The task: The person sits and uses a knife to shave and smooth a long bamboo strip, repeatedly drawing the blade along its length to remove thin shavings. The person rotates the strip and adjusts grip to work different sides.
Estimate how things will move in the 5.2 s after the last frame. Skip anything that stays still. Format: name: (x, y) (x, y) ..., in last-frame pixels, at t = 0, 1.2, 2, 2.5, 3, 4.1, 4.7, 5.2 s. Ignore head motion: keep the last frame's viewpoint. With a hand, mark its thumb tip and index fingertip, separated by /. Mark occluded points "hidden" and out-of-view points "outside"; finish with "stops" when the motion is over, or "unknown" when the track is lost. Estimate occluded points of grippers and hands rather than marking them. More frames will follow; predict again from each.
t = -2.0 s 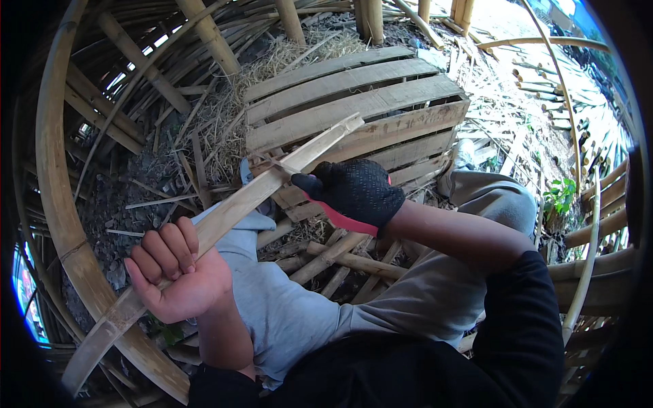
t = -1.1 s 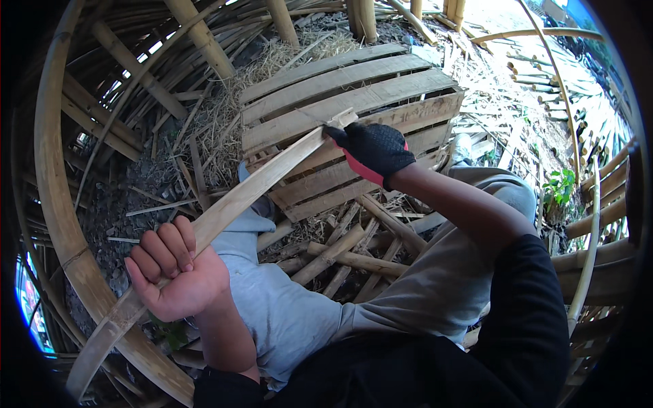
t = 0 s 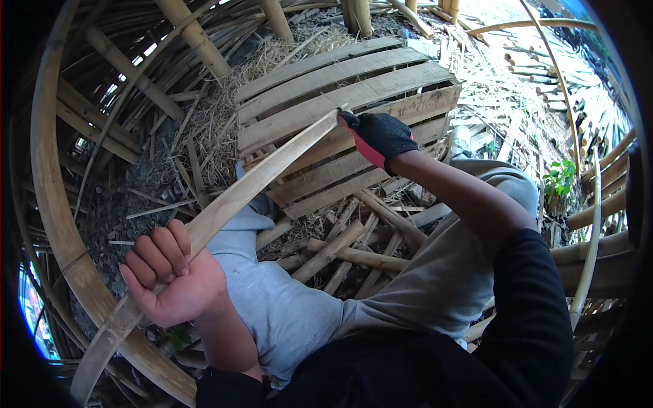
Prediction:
long flat bamboo strip: (208, 223) (220, 238) (211, 226) (213, 225) hidden (224, 180) (267, 104) (269, 173)
knife with pink handle: (344, 114) (279, 173) (288, 162) (333, 115) (312, 141) (337, 96) (314, 87) (313, 113)
left hand: (118, 263)/(157, 288) (138, 314)/(177, 312) (120, 276)/(159, 295) (121, 280)/(162, 297) unknown
right hand: (343, 126)/(354, 136) (299, 161)/(294, 151) (307, 159)/(306, 149) (328, 131)/(331, 137) (316, 159)/(307, 149) (344, 102)/(375, 121) (311, 104)/(323, 83) (310, 130)/(315, 103)

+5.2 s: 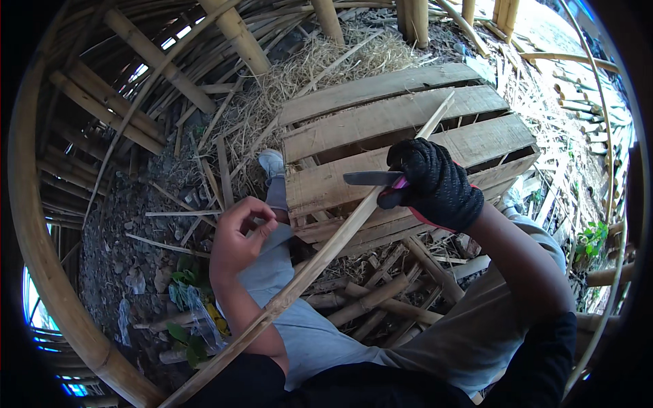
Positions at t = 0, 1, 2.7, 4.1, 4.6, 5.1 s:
long flat bamboo strip: (326, 253) (338, 245) (361, 242) (346, 221) (338, 228) (346, 236)
knife with pink handle: (390, 180) (397, 175) (501, 137) (360, 233) (348, 236) (350, 243)
left hand: (282, 230)/(274, 217) (275, 209)/(274, 205) (308, 260)/(359, 220) (308, 255)/(316, 260) (313, 260)/(321, 263) (320, 263)/(325, 268)
right hand: (383, 201)/(395, 167) (383, 205)/(395, 161) (485, 156)/(497, 146) (370, 229)/(378, 226) (370, 234)/(366, 224) (366, 233)/(377, 229)

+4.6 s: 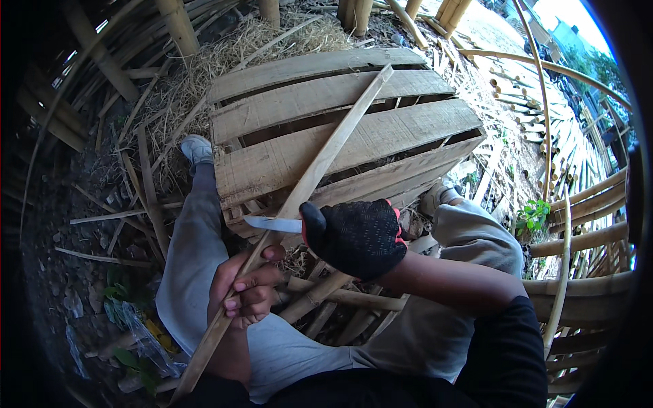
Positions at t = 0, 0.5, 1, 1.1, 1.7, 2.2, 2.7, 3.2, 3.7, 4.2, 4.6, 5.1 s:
long flat bamboo strip: (285, 216) (294, 225) (310, 218) (314, 216) (318, 219) (324, 222) (335, 231) (323, 223) (316, 222) stops
knife with pink handle: (296, 225) (298, 233) (358, 144) (323, 215) (308, 233) (381, 138) (364, 206) (326, 226) (342, 186) (322, 224) (346, 178) (331, 209)
left hand: (259, 257)/(269, 259) (267, 259)/(274, 265) (268, 265)/(274, 273) (269, 268)/(275, 276) (273, 270)/(279, 279) (273, 268)/(279, 284) (274, 277)/(285, 292) (270, 264)/(286, 276) (268, 259)/(277, 274) (266, 264)/(272, 279) stops
right hand: (320, 221)/(315, 209) (316, 220)/(327, 215) (371, 148)/(372, 135) (342, 185)/(360, 187) (326, 222)/(342, 215) (387, 144)/(394, 140) (368, 227)/(368, 189) (335, 238)/(335, 208) (349, 203)/(368, 197) (341, 216)/(353, 209) (355, 189)/(368, 178) (359, 199)/(360, 193)

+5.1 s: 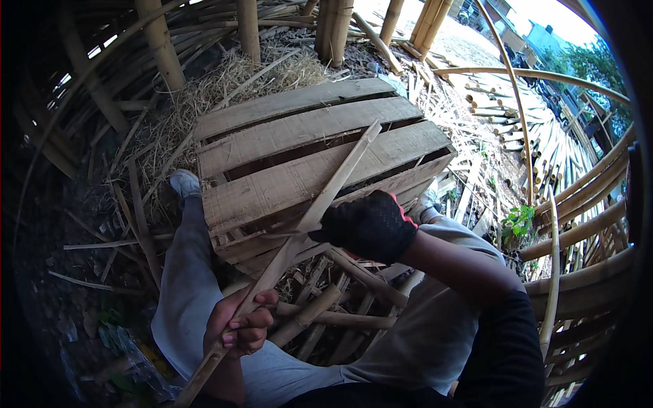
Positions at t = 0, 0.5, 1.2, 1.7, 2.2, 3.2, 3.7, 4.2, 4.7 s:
long flat bamboo strip: (291, 247) (290, 248) (237, 213) (244, 214) (244, 218) (242, 213) (245, 214) (248, 214) (276, 221)
knife with pink handle: (306, 234) (352, 153) (341, 162) (351, 136) (345, 136) (334, 113) (353, 131) (384, 138) (310, 220)
left hand: (252, 286)/(255, 299) (250, 283)/(255, 300) (196, 271)/(205, 286) (204, 268)/(213, 282) (206, 269)/(214, 282) (206, 264)/(215, 276) unknown
right hand: (331, 223)/(332, 218) (368, 162)/(360, 159) (365, 175)/(349, 153) (375, 148)/(361, 130) (362, 152)/(354, 140) (350, 122)/(344, 113) (366, 140)/(358, 136) (390, 153)/(385, 143) (313, 234)/(316, 224)

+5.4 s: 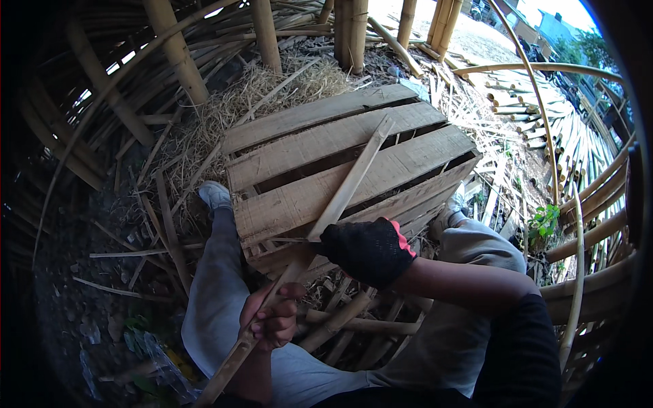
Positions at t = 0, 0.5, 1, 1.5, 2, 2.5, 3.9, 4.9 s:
long flat bamboo strip: (310, 248) (313, 249) (319, 255) (317, 255) (317, 259) (315, 263) (323, 259) (329, 253)
knife with pink handle: (312, 241) (318, 247) (315, 270) (317, 265) (341, 220) (342, 212) (345, 220) (376, 195)
left hand: (277, 282)/(278, 295) (279, 285)/(280, 298) (286, 295)/(286, 305) (283, 294)/(284, 301) (292, 290)/(293, 298) (287, 292)/(288, 301) (284, 300)/(281, 315) (280, 302)/(280, 316)
right hand: (324, 253)/(334, 244) (325, 258)/(339, 250) (329, 255)/(344, 257) (329, 254)/(344, 255) (343, 223)/(362, 230) (356, 202)/(367, 205) (358, 219)/(371, 211) (388, 178)/(397, 176)

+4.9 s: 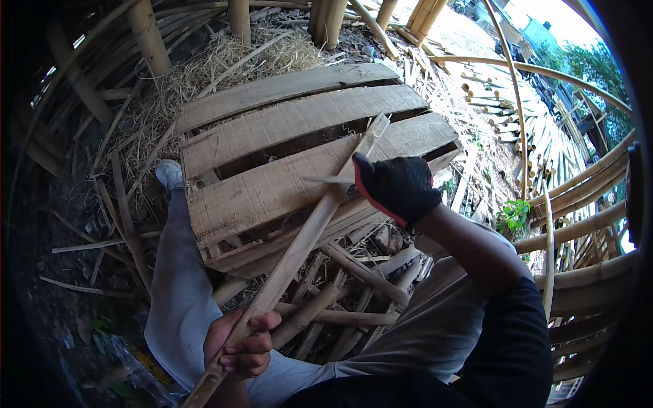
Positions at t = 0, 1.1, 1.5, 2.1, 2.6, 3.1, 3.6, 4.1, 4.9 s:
long flat bamboo strip: (298, 251) (296, 253) (278, 254) (294, 263) (293, 263) (293, 256) (295, 242) (285, 242) (288, 244)
knife with pink handle: (349, 182) (288, 278) (291, 270) (301, 244) (312, 218) (297, 265) (311, 238) (296, 220) (304, 202)
left hand: (247, 308)/(248, 325) (249, 308)/(247, 326) (241, 307)/(238, 322) (256, 308)/(254, 323) (251, 311)/(251, 330) (246, 306)/(250, 324) (239, 308)/(262, 313) (239, 298)/(254, 313) (239, 301)/(248, 318)
right hand: (364, 164)/(372, 162) (300, 260)/(309, 250) (303, 274)/(318, 258) (310, 267)/(317, 253) (316, 233)/(344, 226) (312, 277)/(336, 267) (319, 239)/(323, 227) (315, 206)/(327, 236) (319, 223)/(303, 204)

